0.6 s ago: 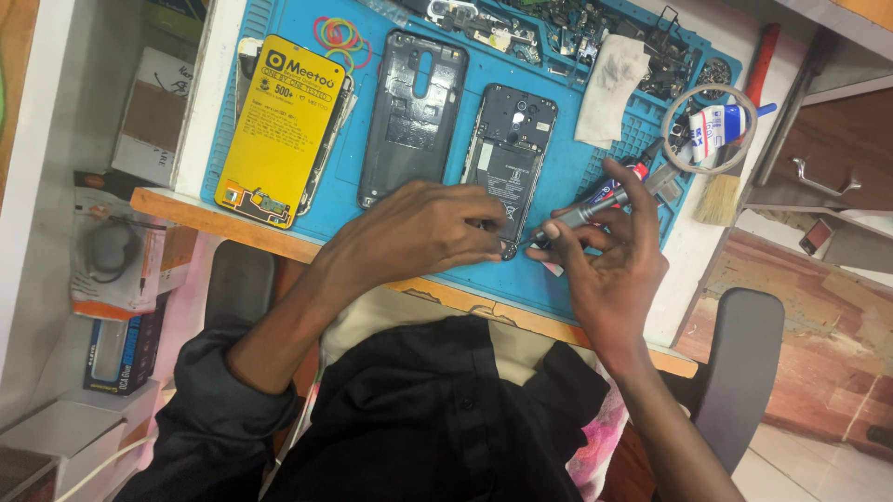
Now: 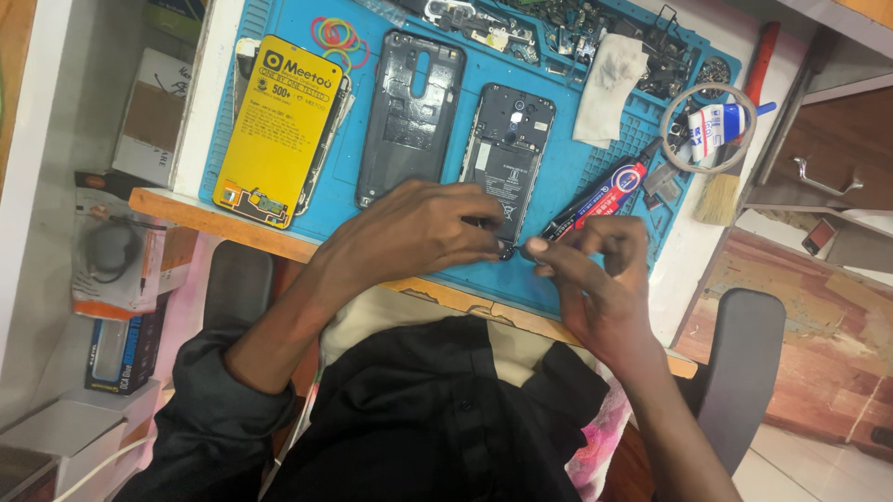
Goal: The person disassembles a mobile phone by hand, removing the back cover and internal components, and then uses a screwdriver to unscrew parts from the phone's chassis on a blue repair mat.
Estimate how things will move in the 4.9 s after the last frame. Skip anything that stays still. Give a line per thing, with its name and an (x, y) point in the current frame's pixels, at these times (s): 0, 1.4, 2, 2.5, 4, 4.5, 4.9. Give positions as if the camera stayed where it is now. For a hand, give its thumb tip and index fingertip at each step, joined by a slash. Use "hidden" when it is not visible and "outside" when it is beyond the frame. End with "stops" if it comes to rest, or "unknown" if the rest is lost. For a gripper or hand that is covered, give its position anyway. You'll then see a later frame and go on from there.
grey precision screwdriver: (555, 247) (552, 245) (545, 243) (550, 239) (567, 236) (565, 238) (573, 241)
right hand: (554, 260)/(539, 239) (546, 262)/(527, 244) (568, 246)/(548, 224) (549, 245)/(568, 202) (557, 241)/(610, 181) (553, 247)/(608, 187) (564, 248)/(625, 186)

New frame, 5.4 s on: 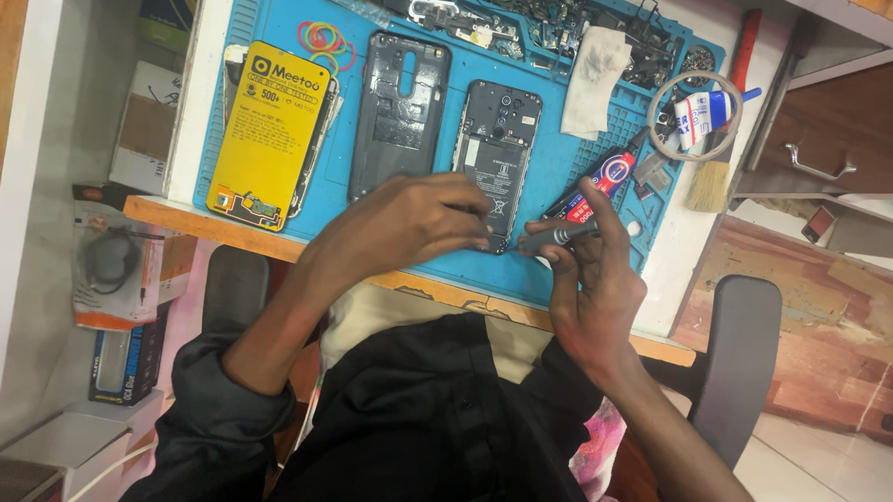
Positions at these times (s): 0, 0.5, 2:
grey precision screwdriver: (555, 237) (527, 228) hidden
left hand: (478, 245)/(483, 235) (448, 228)/(455, 214) (442, 230)/(450, 216)
right hand: (559, 244)/(592, 184) (517, 238)/(566, 176) (495, 259)/(473, 229)

